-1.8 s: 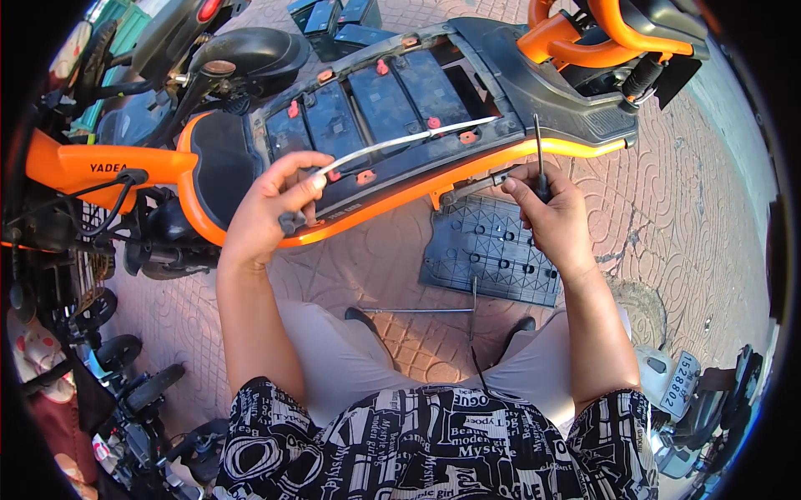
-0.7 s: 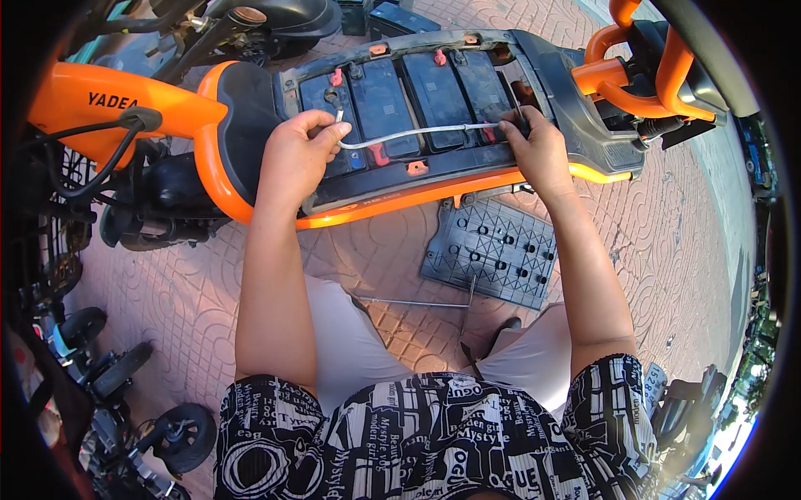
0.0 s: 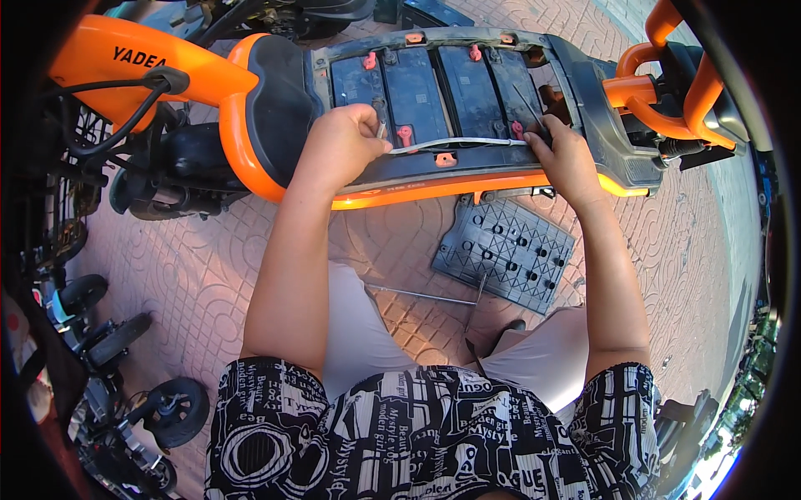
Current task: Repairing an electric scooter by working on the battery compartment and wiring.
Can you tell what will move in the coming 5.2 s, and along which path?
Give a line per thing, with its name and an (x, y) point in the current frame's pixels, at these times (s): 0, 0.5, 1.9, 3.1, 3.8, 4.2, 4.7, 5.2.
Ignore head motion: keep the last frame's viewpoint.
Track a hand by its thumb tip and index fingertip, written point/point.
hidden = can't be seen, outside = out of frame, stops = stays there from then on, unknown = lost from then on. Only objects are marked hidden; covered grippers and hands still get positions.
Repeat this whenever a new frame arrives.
grey battery cable with terminal cap: (453, 140) (453, 149) (499, 144) (476, 144) (470, 143) (467, 143) (431, 150) (427, 148)
black-handled screwdriver: (539, 121) (481, 130) (546, 131) (528, 132) (522, 128) (517, 127) (441, 148) (442, 157)
left hand: (382, 147)/(373, 141) (402, 151)/(395, 148) (426, 151)/(437, 150) (426, 151)/(427, 140) (398, 149)/(389, 146) (399, 130)/(387, 127) (400, 146)/(383, 144) (404, 150)/(382, 149)
right hand: (529, 134)/(538, 131) (478, 141)/(485, 133) (542, 146)/(549, 139) (534, 144)/(542, 138) (533, 140)/(538, 135) (526, 140)/(532, 135) (449, 156)/(455, 147) (448, 165)/(450, 153)

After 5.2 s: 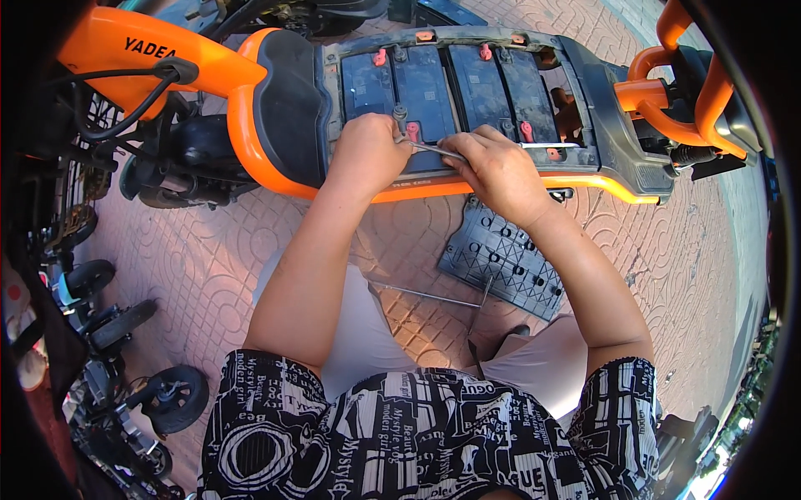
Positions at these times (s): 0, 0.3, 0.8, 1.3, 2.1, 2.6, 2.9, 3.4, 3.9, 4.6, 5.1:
grey battery cable with terminal cap: (433, 145) (428, 148) (429, 148) (428, 150) (465, 148) (489, 151) (514, 151) (545, 137) (541, 144) (493, 142) (487, 141)
black-handled screwdriver: (448, 154) (438, 159) (438, 155) (439, 154) (479, 134) (534, 116) (547, 113) (573, 114) (562, 125) (558, 123) (527, 117)
left hand: (411, 146)/(389, 145) (408, 144)/(391, 142) (396, 141)/(382, 139) (390, 112)/(379, 99) (408, 124)/(394, 99) (451, 122)/(442, 105) (493, 169)/(491, 151) (509, 141)/(532, 140) (503, 141)/(522, 143) (430, 147)/(424, 146) (421, 135)/(418, 137)
right hand: (454, 163)/(456, 150) (453, 164)/(458, 157) (449, 162)/(457, 156) (447, 163)/(457, 158) (480, 148)/(491, 142) (522, 129)/(534, 127) (532, 112)/(543, 113) (560, 115)/(565, 113) (561, 134)/(568, 128) (556, 133)/(566, 132) (530, 131)/(545, 129)

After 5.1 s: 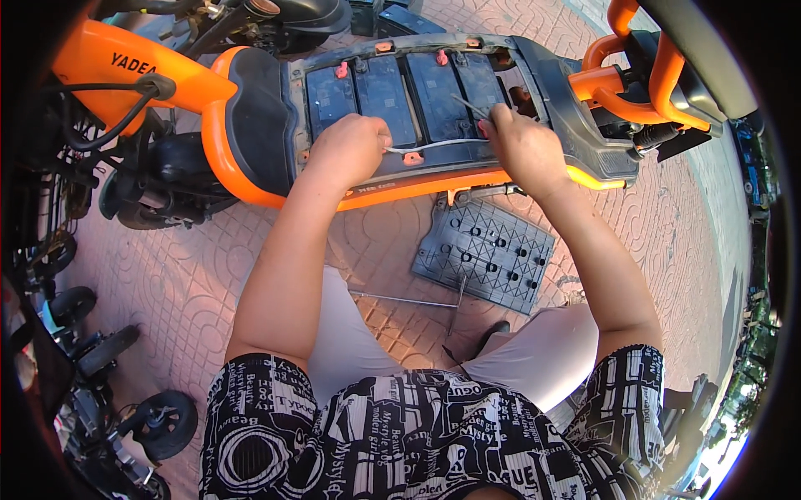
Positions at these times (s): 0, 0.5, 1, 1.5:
grey battery cable with terminal cap: (448, 142) (397, 152) (385, 154) (382, 153)
black-handled screwdriver: (484, 116) (419, 138) (410, 146) (398, 149)
left hand: (385, 142)/(382, 144) (369, 153)/(370, 158) (363, 154)/(358, 165) (361, 148)/(355, 149)
right hand: (488, 129)/(503, 126) (416, 151)/(422, 140) (410, 156)/(416, 143) (402, 161)/(408, 149)

